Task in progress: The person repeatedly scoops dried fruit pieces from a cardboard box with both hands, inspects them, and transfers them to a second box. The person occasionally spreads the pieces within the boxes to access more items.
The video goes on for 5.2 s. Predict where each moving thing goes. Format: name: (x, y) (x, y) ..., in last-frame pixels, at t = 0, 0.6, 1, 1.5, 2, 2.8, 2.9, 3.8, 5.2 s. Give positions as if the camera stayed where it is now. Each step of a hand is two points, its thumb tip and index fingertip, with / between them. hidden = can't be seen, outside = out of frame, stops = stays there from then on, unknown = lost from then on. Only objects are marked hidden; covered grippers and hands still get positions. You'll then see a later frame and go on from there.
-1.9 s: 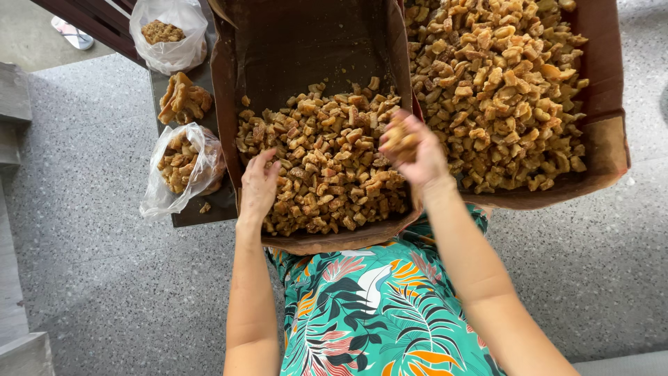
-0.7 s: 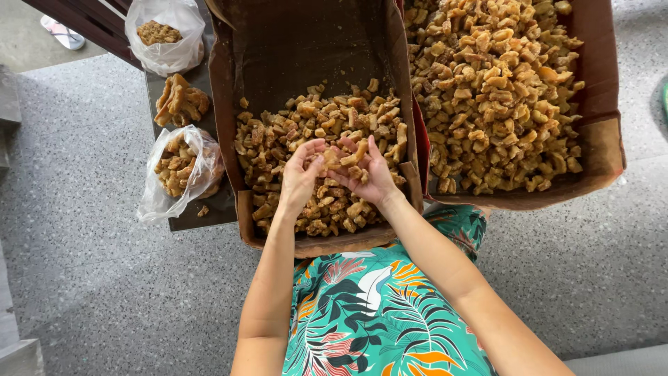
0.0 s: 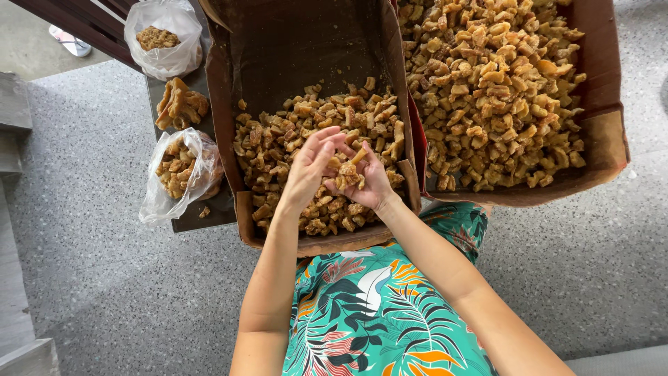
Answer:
handful of dried fruit pieces: (348, 171) (374, 162) (362, 171) (348, 169) (346, 176) (356, 171) (363, 166) hidden hidden
left hand: (331, 144)/(337, 130) (328, 182)/(320, 161) (306, 183)/(302, 152) (337, 171)/(334, 141) (336, 148)/(348, 158) (310, 156)/(311, 148) (309, 165)/(308, 157) (346, 189)/(333, 161) (333, 155)/(338, 138)
right hand: (367, 142)/(339, 145) (393, 141)/(373, 140) (372, 157)/(357, 140) (370, 143)/(342, 144) (356, 149)/(337, 152) (360, 153)/(350, 145) (366, 152)/(359, 139) (505, 25)/(507, 20) (373, 137)/(341, 139)

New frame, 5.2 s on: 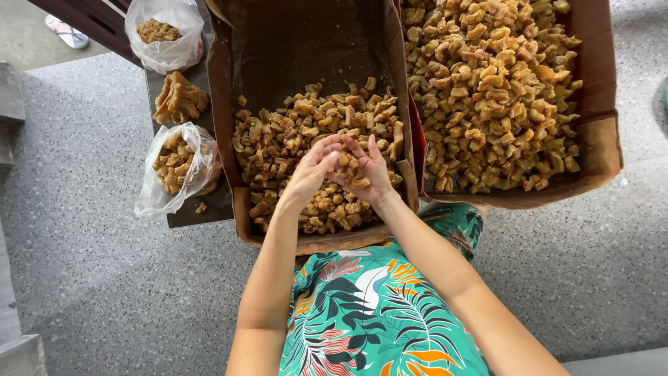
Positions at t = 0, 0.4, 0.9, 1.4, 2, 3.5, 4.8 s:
handful of dried fruit pieces: (350, 167) (353, 174) (365, 159) (368, 158) (358, 163) (358, 169) (398, 149)
left hand: (335, 152)/(340, 135) (341, 156)/(348, 132) (345, 192)/(340, 176) (331, 185)/(339, 171) (332, 163)/(338, 145) (351, 155)/(352, 152) (319, 171)/(313, 156)
right hand: (375, 135)/(343, 136) (366, 138)/(339, 144) (382, 136)/(358, 127) (389, 134)/(357, 129) (382, 140)/(349, 138) (372, 140)/(340, 144) (422, 120)/(396, 131)

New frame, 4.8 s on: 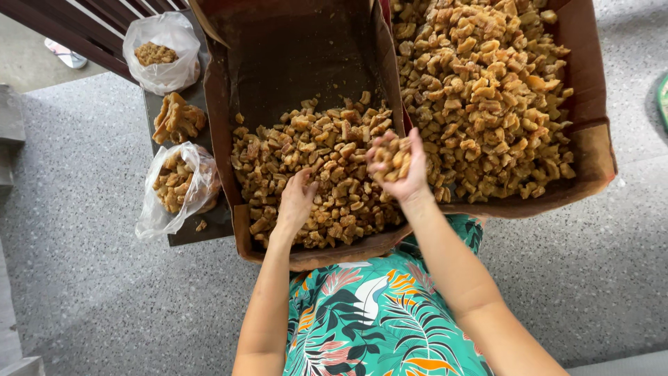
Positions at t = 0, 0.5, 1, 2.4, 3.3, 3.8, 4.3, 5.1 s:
left hand: (315, 183)/(309, 167) (274, 159)/(257, 142) (306, 176)/(287, 160) (345, 201)/(338, 156) (334, 166)/(342, 158) (299, 165)/(307, 154) (326, 177)/(331, 165) (314, 171)/(328, 165)
right hand: (416, 130)/(389, 141) (481, 8)/(467, 22) (370, 154)/(363, 153) (361, 158)/(343, 161) (360, 176)/(336, 161) (356, 170)/(340, 157) (352, 165)/(333, 170) (362, 160)/(342, 154)

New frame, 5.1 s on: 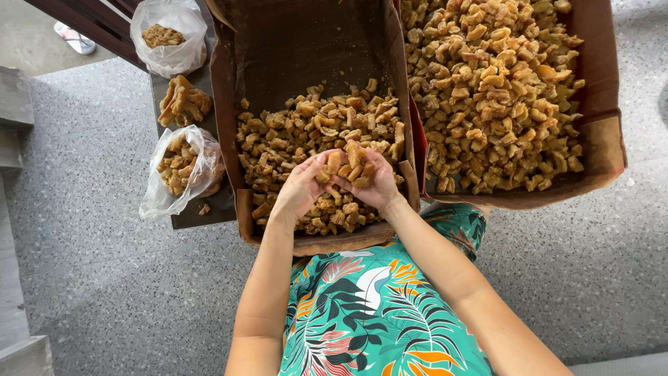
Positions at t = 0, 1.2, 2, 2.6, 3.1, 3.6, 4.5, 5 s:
handful of dried fruit pieces: (348, 166) (345, 168) (372, 165) hidden hidden hidden hidden hidden
left hand: (320, 157)/(334, 153) (332, 167)/(337, 156) (309, 165)/(307, 148) (290, 160)/(258, 136) (291, 175)/(282, 158) (338, 174)/(335, 143) (319, 158)/(336, 162) (313, 156)/(314, 143)
right hand: (368, 147)/(349, 141) (355, 157)/(344, 155) (378, 150)/(365, 149) outside/(476, 20) (372, 148)/(365, 144) (364, 141)/(340, 144) (364, 148)/(350, 154) (373, 141)/(347, 143)

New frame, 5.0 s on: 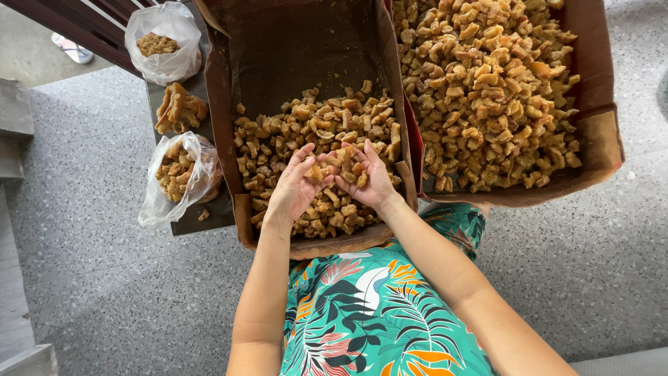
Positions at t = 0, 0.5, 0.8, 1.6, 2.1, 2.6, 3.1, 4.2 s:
handful of dried fruit pieces: (342, 167) (341, 174) (341, 178) (349, 166) (398, 161) (372, 162) (361, 165) (376, 164)
left hand: (310, 158)/(312, 145) (332, 165)/(331, 158) (338, 165)/(337, 159) (327, 153)/(328, 136) (342, 187)/(325, 156) (338, 184)/(327, 170) (340, 171)/(352, 160) (330, 119)/(318, 94)
right hand: (370, 142)/(345, 144) (351, 152)/(334, 152) (343, 161)/(336, 153) (362, 148)/(342, 148) (417, 139)/(393, 137) (391, 139)/(371, 138) (383, 145)/(359, 138) (395, 144)/(375, 139)

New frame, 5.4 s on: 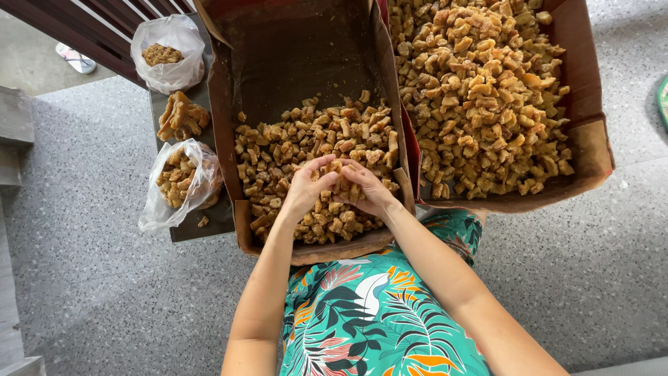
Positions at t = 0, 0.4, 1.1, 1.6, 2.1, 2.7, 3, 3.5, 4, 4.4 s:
handful of dried fruit pieces: (343, 182) (342, 182) (347, 180) (348, 179) (355, 174) (352, 173) (345, 177) (345, 178) (350, 175) (406, 117)
left hand: (335, 174)/(334, 158) (326, 167)/(331, 162) (332, 166)/(331, 160) (330, 172)/(331, 164) (343, 172)/(348, 160) (331, 157)/(334, 136) (329, 161)/(328, 148) (324, 161)/(326, 156) (343, 179)/(345, 150) (311, 161)/(306, 149)
right hand: (347, 167)/(335, 161) (346, 175)/(337, 168) (353, 168)/(340, 164) (342, 176)/(337, 168) (362, 154)/(348, 152) (358, 155)/(341, 152) (349, 157)/(334, 158) (346, 162)/(336, 158) (366, 148)/(340, 158) (416, 98)/(409, 99)

